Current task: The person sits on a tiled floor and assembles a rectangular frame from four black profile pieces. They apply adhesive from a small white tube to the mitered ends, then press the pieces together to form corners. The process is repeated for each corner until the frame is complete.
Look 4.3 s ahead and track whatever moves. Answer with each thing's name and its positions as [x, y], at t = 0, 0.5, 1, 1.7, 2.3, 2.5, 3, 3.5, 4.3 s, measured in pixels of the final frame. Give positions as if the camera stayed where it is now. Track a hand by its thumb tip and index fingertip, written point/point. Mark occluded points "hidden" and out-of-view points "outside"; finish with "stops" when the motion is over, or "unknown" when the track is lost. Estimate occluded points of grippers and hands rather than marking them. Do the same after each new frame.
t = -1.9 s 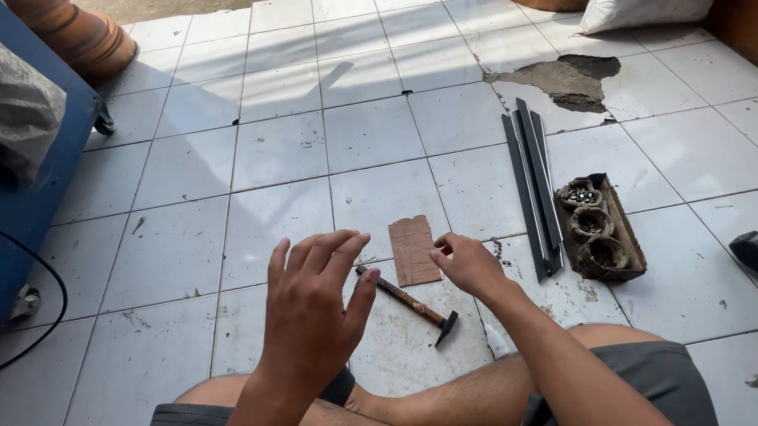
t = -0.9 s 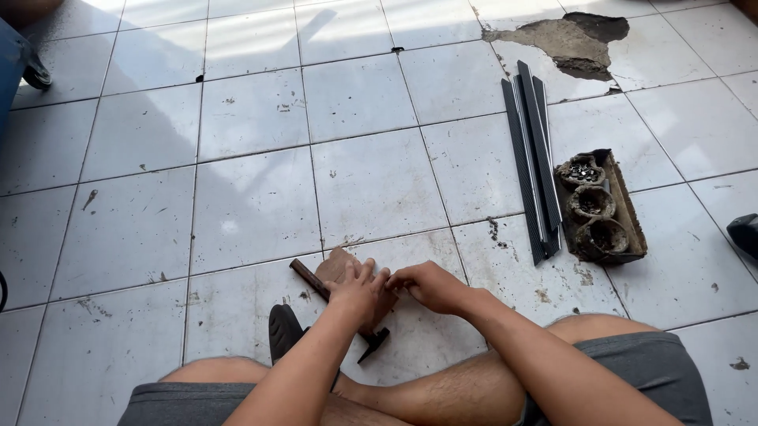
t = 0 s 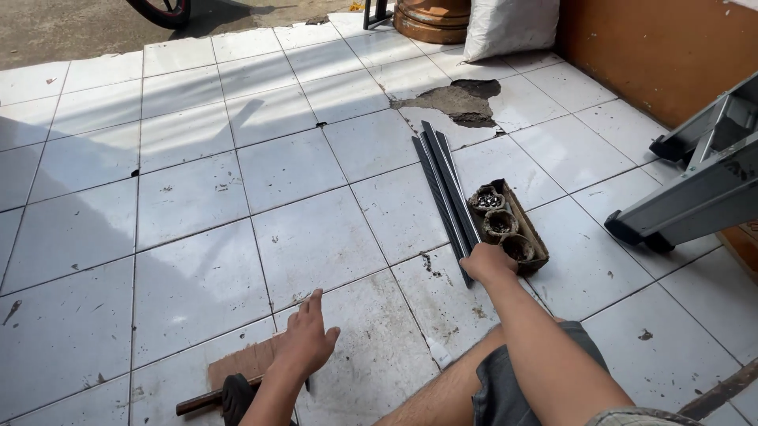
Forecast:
black mitered frame profile: [448, 195] [445, 192] [256, 269] [251, 289] [246, 298] stops
black mitered frame profile: [439, 209] [439, 209] [439, 209] [439, 209] [439, 209] [436, 210] [364, 204] [394, 234] [370, 212]
left hand: [334, 328]/[316, 289] [332, 312]/[319, 289] [327, 336]/[314, 325] [332, 333]/[321, 327] [335, 335]/[326, 327] [335, 338]/[328, 326] [300, 292]/[291, 237] [327, 290]/[315, 297] [335, 321]/[332, 305]
right hand: [464, 259]/[475, 265] [470, 235]/[466, 240] [364, 276]/[357, 283] [354, 312]/[360, 311] [463, 271]/[468, 256] [458, 280]/[468, 261] [420, 256]/[415, 255] [463, 186]/[445, 206] [369, 279]/[370, 282]

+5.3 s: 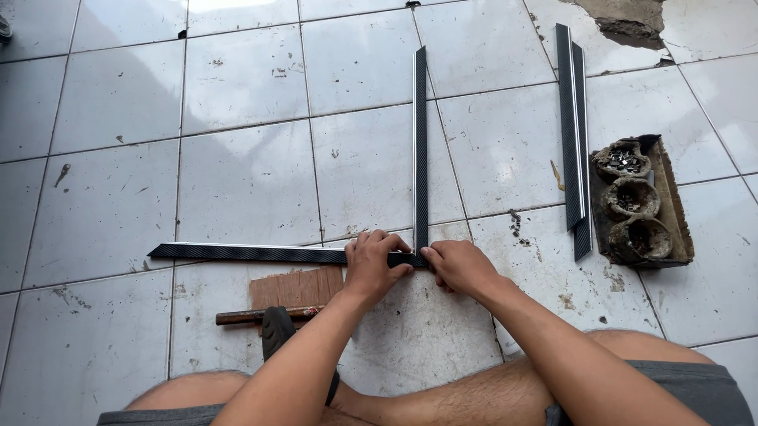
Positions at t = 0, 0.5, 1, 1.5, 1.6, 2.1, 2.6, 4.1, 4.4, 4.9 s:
small white glue tube: [506, 337] [506, 337] [506, 337] [506, 337] [506, 337] [506, 337] [506, 337] [506, 337] [509, 337] [476, 296]
left hand: [407, 269]/[406, 254] [408, 269]/[405, 254] [407, 270]/[403, 254] [407, 267]/[406, 255] [408, 267]/[407, 253] [409, 270]/[417, 239] [411, 269]/[422, 251] stops
right hand: [425, 250]/[432, 272] [422, 249]/[429, 272] [421, 250]/[433, 269] [420, 249]/[429, 270] [421, 249]/[430, 270] [423, 256]/[431, 271] [427, 261]/[431, 274] [519, 335]/[541, 335] [499, 341]/[517, 332] [464, 311]/[474, 302]

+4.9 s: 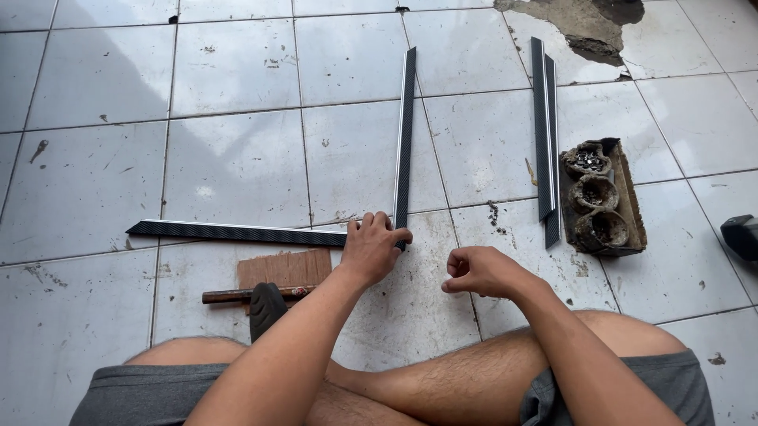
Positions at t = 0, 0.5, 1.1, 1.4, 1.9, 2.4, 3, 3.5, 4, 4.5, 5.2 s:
small white glue tube: [458, 277] [432, 261] [430, 262] [428, 259] [426, 257] [426, 256] [426, 256] [427, 255] [428, 254] [455, 236] [462, 220]
right hand: [448, 289]/[456, 281] [432, 274]/[438, 263] [431, 276]/[440, 269] [426, 275]/[436, 264] [422, 270]/[434, 261] [422, 270]/[434, 261] [421, 269]/[430, 257] [424, 269]/[428, 257] [427, 268]/[428, 256] [451, 249]/[453, 238] [469, 234]/[478, 220]

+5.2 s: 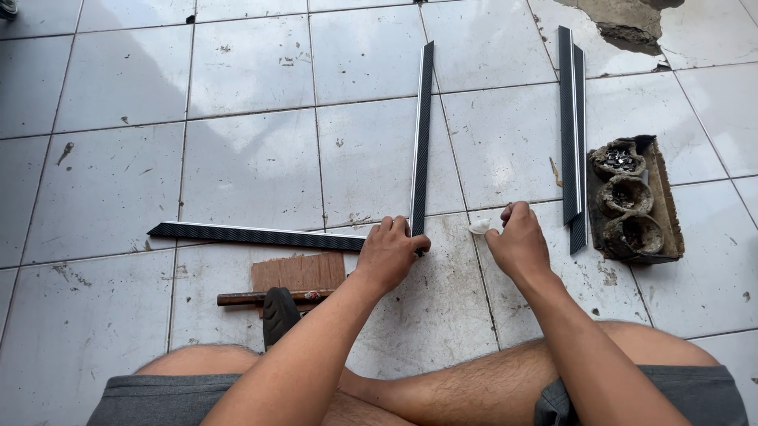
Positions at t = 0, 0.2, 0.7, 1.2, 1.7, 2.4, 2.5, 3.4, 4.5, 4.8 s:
black mitered frame profile: [285, 238] [286, 239] [286, 239] [286, 239] [286, 239] [286, 237] [287, 238] [304, 238] [284, 202] [277, 120]
black mitered frame profile: [422, 144] [423, 147] [423, 147] [422, 147] [422, 147] [422, 148] [422, 149] [432, 141] [458, 124] [575, 85]
small white glue tube: [481, 227] [461, 250] [461, 250] [461, 250] [460, 256] [494, 208] [495, 222] stops
left hand: [414, 254]/[425, 247] [415, 254]/[426, 247] [414, 254]/[424, 247] [416, 255]/[424, 251] [419, 258]/[424, 259] [399, 264]/[396, 240] [398, 262]/[396, 241] [416, 250]/[411, 232] [390, 224]/[372, 222] [382, 203]/[361, 187]
right hand: [488, 239]/[498, 225] [443, 289]/[444, 279] [432, 298]/[428, 259] [453, 245]/[470, 261] [460, 278]/[454, 249] [492, 217]/[497, 202] [493, 226]/[496, 207] [438, 219]/[431, 222] [431, 211]/[428, 214] [426, 215]/[431, 214]

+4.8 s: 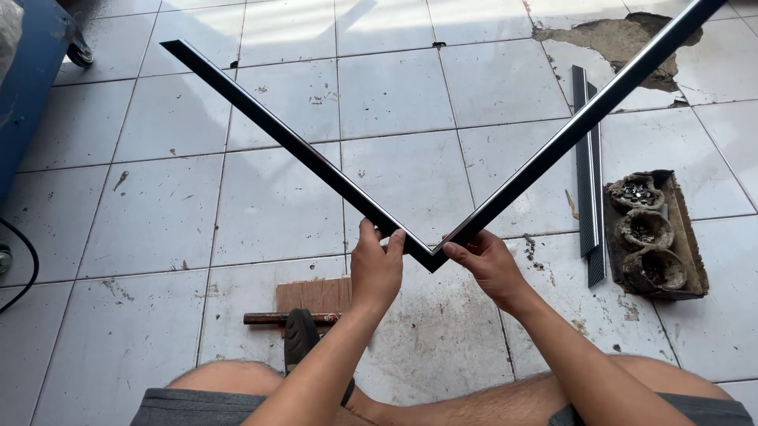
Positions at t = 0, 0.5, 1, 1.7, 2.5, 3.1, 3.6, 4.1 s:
black mitered frame profile: [306, 156] [374, 113] [358, 123] [374, 124] [365, 128] [369, 129] [359, 130] [346, 129]
black mitered frame profile: [580, 127] [598, 232] [603, 236] [600, 306] [600, 318] [600, 325] [602, 338] [600, 355]
left hand: [398, 232]/[379, 217] [408, 244]/[391, 191] [410, 249]/[386, 199] [431, 264]/[433, 230] [433, 270]/[431, 235] [429, 268]/[431, 240] [428, 272]/[427, 242] [418, 273]/[414, 244]
right hand: [440, 244]/[445, 243] [440, 252]/[450, 249] [437, 257]/[450, 255] [435, 265]/[452, 262] [435, 267]/[452, 266] [432, 269]/[439, 257] [433, 270]/[436, 264] [528, 237]/[525, 210]

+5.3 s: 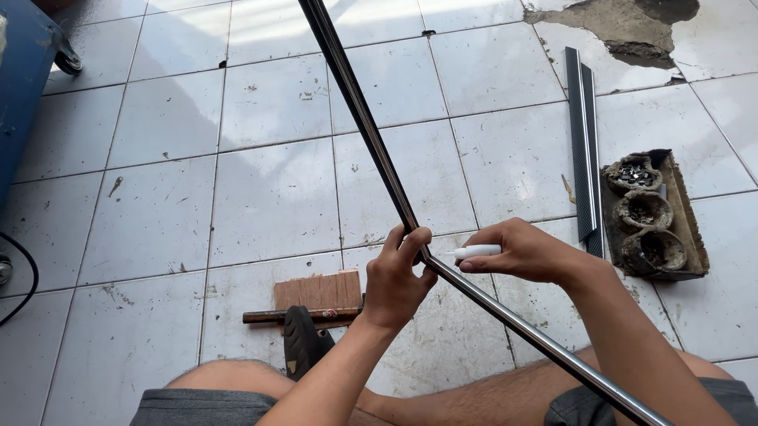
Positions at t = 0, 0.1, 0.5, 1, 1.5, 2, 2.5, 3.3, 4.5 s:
black mitered frame profile: [365, 124] [366, 122] [371, 126] [371, 126] [370, 125] [366, 124] [354, 125] [173, 246] [188, 295]
small white glue tube: [477, 251] [475, 250] [470, 250] [468, 250] [479, 240] [493, 214] [487, 214] [476, 219] [463, 237]
left hand: [426, 266]/[427, 241] [427, 267]/[428, 241] [427, 266]/[430, 242] [426, 266]/[429, 240] [427, 266]/[429, 240] [425, 265]/[426, 239] [424, 264]/[422, 239] [434, 250]/[396, 253] [451, 259]/[404, 261]
right hand: [459, 268]/[453, 259] [457, 267]/[451, 257] [451, 266]/[446, 256] [451, 265]/[448, 259] [462, 251]/[462, 252] [475, 205]/[474, 208] [474, 213]/[475, 209] [458, 224]/[459, 238] [432, 245]/[470, 269]

